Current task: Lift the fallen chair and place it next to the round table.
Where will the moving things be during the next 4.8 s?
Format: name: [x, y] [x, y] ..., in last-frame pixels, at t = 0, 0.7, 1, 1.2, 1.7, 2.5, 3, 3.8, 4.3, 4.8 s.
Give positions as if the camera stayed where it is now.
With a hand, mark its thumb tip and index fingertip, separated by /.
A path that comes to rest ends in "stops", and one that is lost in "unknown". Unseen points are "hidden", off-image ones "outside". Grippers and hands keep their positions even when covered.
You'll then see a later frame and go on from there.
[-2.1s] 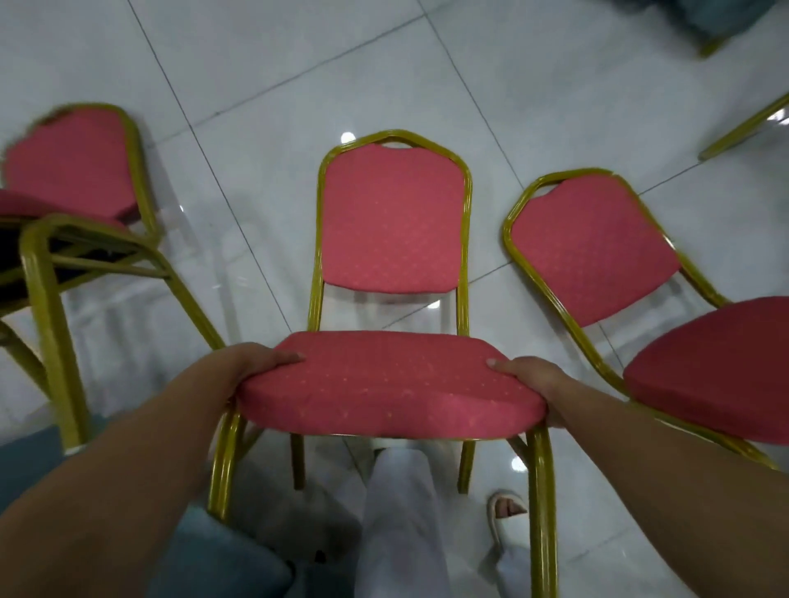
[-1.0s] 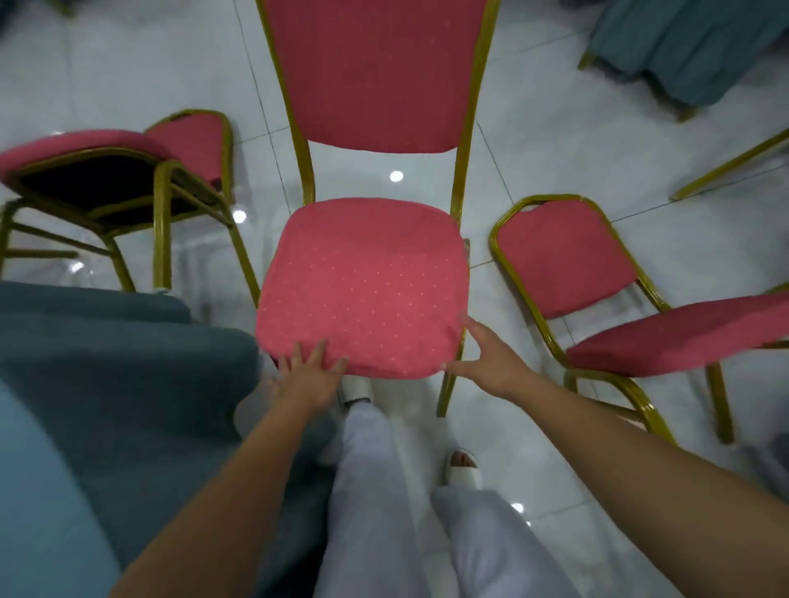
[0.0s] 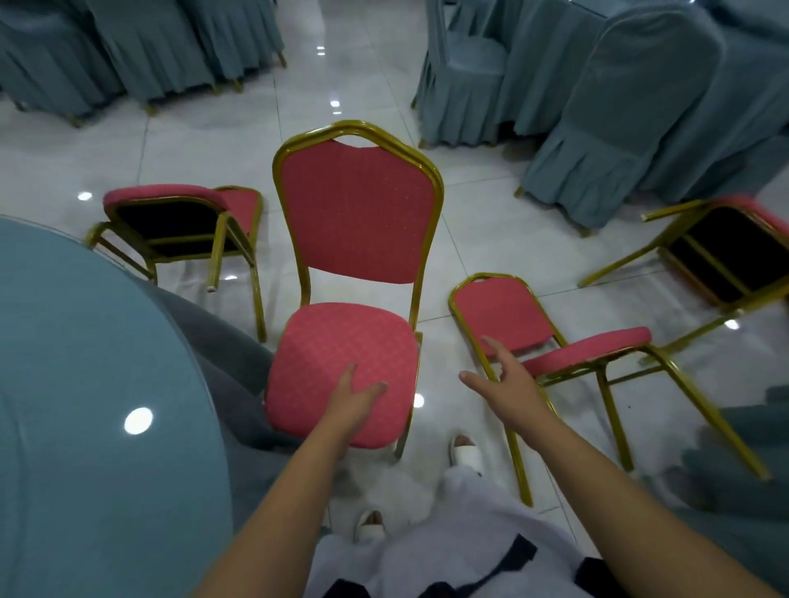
red chair with gold frame: [349, 314] [349, 314] [349, 314] [349, 314] [361, 316] [348, 351] [339, 401] [340, 441] [325, 436] [325, 436]
left hand: [385, 379]/[356, 357] [431, 228]/[389, 220] [386, 132]/[331, 150] [358, 95]/[301, 130] [346, 116]/[291, 134] [423, 175]/[386, 173] [457, 256]/[429, 262] [454, 271]/[423, 302] [309, 126]/[286, 118] [252, 74]/[239, 74]
right hand: [459, 368]/[482, 332] [509, 237]/[511, 215] [461, 150]/[458, 132] [432, 108]/[427, 92] [350, 90]/[333, 85] [358, 145]/[319, 145] [356, 207]/[354, 199] [413, 251]/[397, 267] [278, 113]/[271, 120] [254, 43]/[252, 46]

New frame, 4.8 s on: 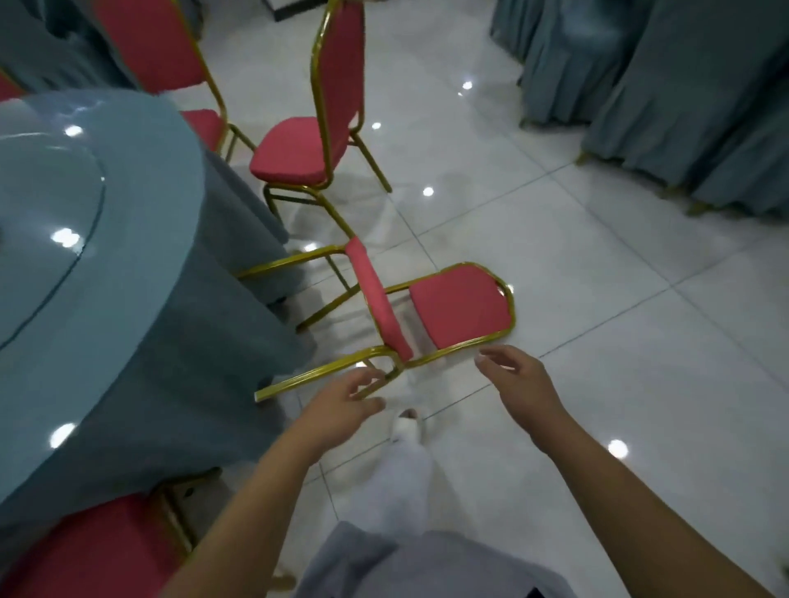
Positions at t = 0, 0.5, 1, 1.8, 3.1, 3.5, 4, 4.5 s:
red chair with gold frame: [394, 308] [394, 308] [394, 308] [394, 308] [404, 258] [375, 249] [328, 207] [327, 198]
left hand: [385, 397]/[388, 371] [438, 257]/[439, 254] [456, 238]/[441, 241] [500, 315]/[501, 325] [494, 271]/[497, 282] [434, 263]/[421, 284] [390, 248]/[360, 284] [484, 354]/[480, 402]
right hand: [477, 358]/[476, 353] [521, 242]/[524, 246] [557, 167]/[557, 173] [526, 269]/[528, 260] [491, 198]/[471, 165] [460, 198]/[423, 199] [376, 188]/[335, 177] [432, 299]/[412, 318]

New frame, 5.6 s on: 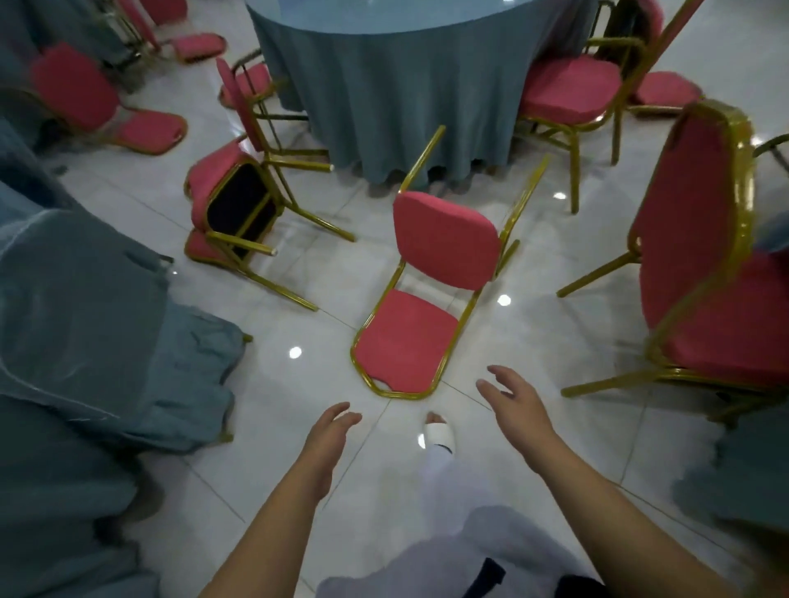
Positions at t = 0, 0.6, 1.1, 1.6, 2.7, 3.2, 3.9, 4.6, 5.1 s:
red chair with gold frame: [425, 286] [425, 286] [411, 333] [413, 335] [418, 144] [418, 144] hidden hidden hidden
left hand: [357, 414]/[353, 404] [340, 372]/[345, 370] [362, 347]/[350, 351] [357, 332]/[354, 336] [418, 137]/[424, 131] [548, 19]/[557, 12] outside outside outside
right hand: [479, 376]/[486, 363] [447, 336]/[456, 342] [425, 367]/[439, 379] [431, 365]/[432, 372] [522, 114]/[528, 119] [618, 20]/[623, 20] outside outside outside

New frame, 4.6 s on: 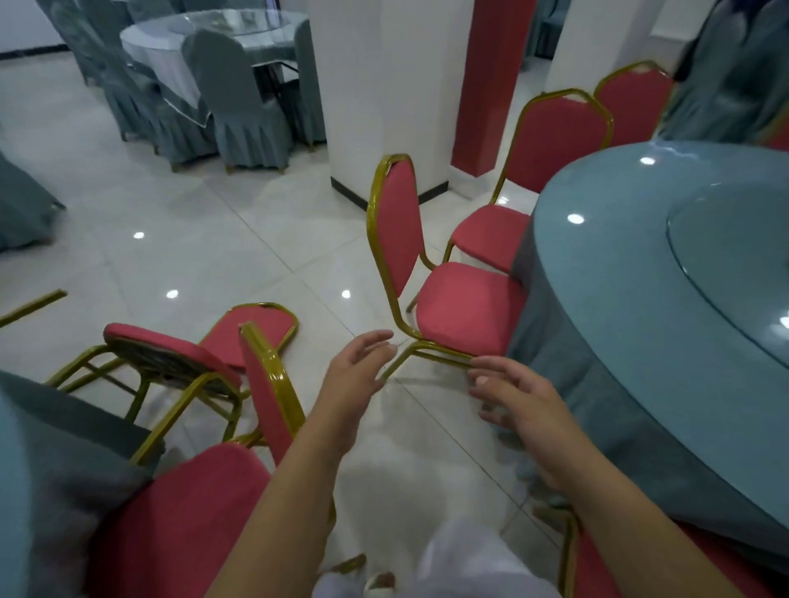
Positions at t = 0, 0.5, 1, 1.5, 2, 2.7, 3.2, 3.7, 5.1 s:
red chair with gold frame: [203, 358] [203, 358] [203, 358] [203, 358] [203, 358] [203, 358] [203, 358] [203, 358] [218, 330]
left hand: [394, 343]/[397, 332] [386, 269]/[377, 266] [321, 239]/[312, 236] [246, 160]/[244, 158] [225, 141]/[223, 142] [151, 136]/[145, 142] [98, 165]/[95, 173] [242, 180]/[247, 187] [280, 290]/[283, 296]
right hand: [479, 375]/[470, 364] [451, 248]/[444, 240] [369, 187]/[361, 181] [291, 137]/[287, 133] [260, 119]/[257, 115] [165, 93]/[160, 93] [97, 108]/[93, 111] [125, 166]/[125, 172] [221, 287]/[223, 290]

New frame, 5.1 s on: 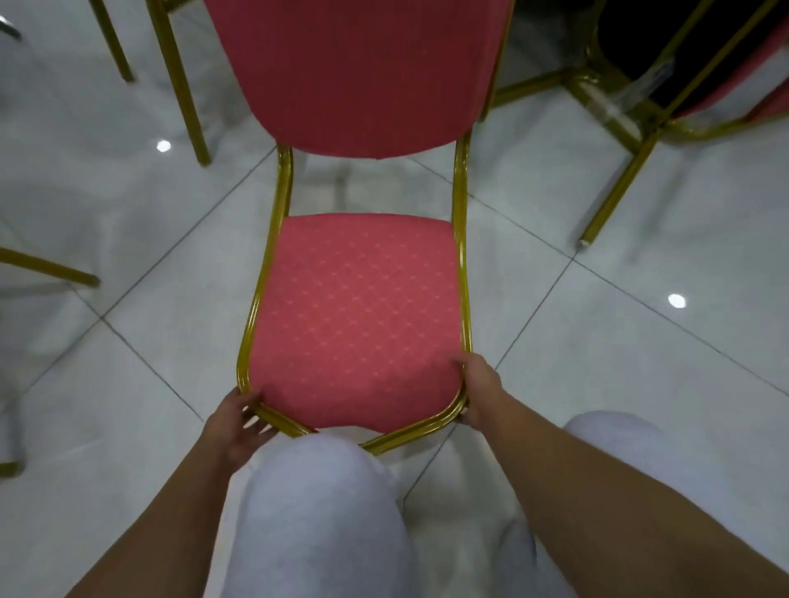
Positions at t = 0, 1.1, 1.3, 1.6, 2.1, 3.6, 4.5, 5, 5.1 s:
red chair with gold frame: [364, 216] outside stops
red chair with gold frame: [690, 62] [690, 62] [690, 62] [690, 62] [690, 62] [690, 62] [782, 38] outside outside

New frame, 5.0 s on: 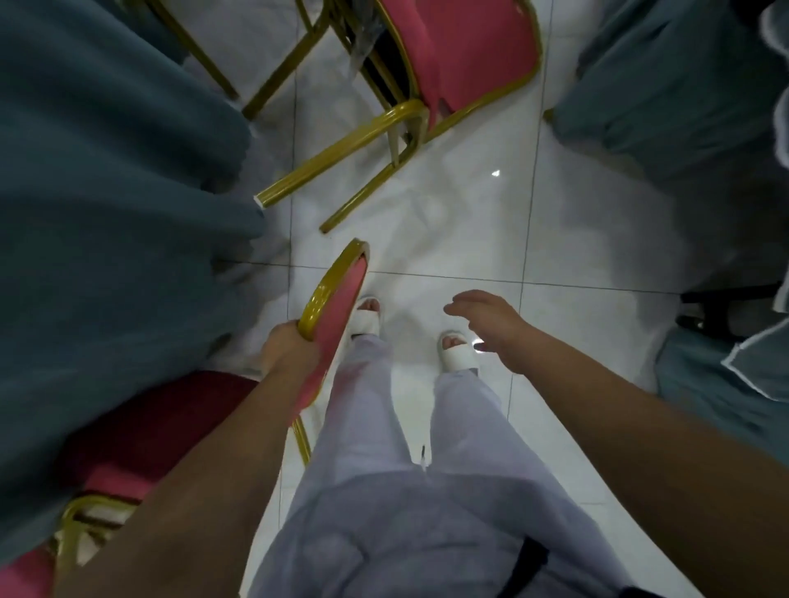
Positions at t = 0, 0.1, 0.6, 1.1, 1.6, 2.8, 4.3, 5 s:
red chair with gold frame: [240, 407] [237, 413] [345, 456] outside outside outside hidden hidden
left hand: [309, 346]/[309, 338] [308, 368]/[311, 363] outside outside outside outside outside outside
right hand: [443, 304]/[449, 296] [458, 306]/[463, 291] [541, 370]/[497, 324] outside outside outside outside outside

